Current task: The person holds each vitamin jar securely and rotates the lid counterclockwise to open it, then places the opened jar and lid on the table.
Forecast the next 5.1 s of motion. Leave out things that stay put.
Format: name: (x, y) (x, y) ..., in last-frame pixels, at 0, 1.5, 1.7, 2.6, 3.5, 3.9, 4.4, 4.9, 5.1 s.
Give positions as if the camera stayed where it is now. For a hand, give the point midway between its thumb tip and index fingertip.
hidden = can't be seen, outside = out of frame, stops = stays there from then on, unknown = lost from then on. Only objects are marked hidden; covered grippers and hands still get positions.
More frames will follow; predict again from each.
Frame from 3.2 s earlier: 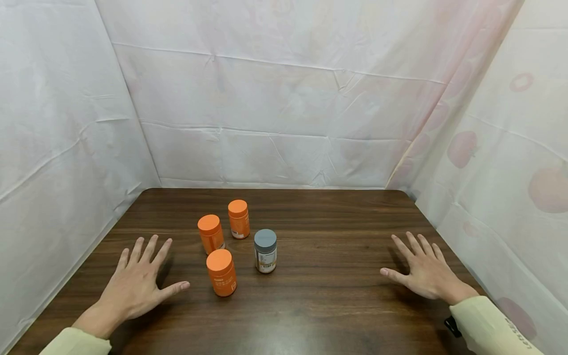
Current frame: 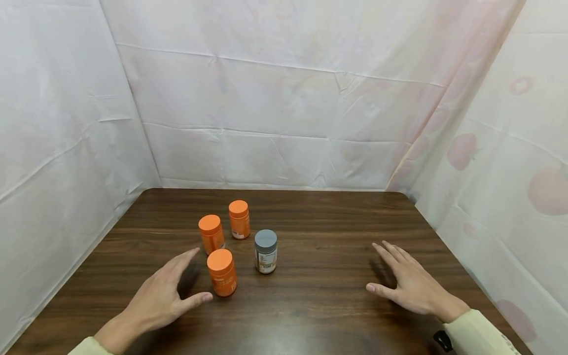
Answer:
orange vitamin jar: (224, 281) (224, 281) (224, 281) (224, 281) (226, 282) (230, 284) (236, 288) (242, 289) (245, 288)
orange jar lid: (220, 261) (220, 261) (220, 261) (220, 261) (223, 263) (230, 266) (239, 270) (249, 273) (252, 273)
left hand: (201, 273) (219, 275) (220, 275) (225, 270) (227, 276) (233, 279) (242, 284) (249, 288) (252, 288)
right hand: (371, 266) (360, 272) (358, 273) (353, 277) (348, 280) unknown

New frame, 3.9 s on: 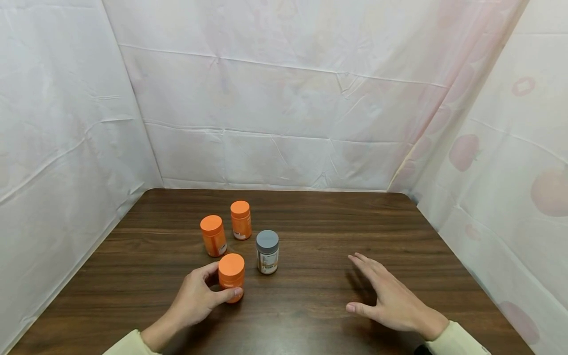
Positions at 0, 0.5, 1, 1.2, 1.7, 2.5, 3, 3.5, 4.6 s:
orange vitamin jar: (232, 285) (238, 289) (244, 290) (247, 289) (254, 288) (263, 291) (267, 291) (272, 291) (285, 292)
orange jar lid: (232, 266) (241, 271) (250, 274) (254, 274) (264, 276) (276, 280) (281, 282) (286, 282) (300, 285)
left hand: (235, 279) (243, 284) (250, 289) (254, 289) (262, 290) (273, 295) (277, 297) (280, 297) (292, 301)

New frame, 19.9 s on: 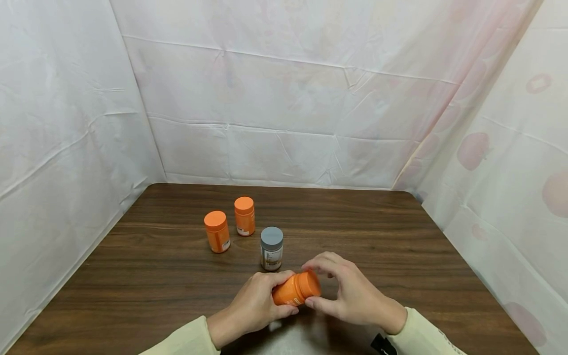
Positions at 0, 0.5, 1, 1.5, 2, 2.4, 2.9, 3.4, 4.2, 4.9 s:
orange jar lid: (310, 284) (310, 281) (309, 282) (310, 284) (311, 284) (312, 284) (318, 282) (322, 281) (323, 278) (326, 274)
right hand: (303, 289) (305, 283) (303, 288) (303, 290) (306, 290) (308, 289) (315, 290) (319, 287) (320, 283) (327, 279)

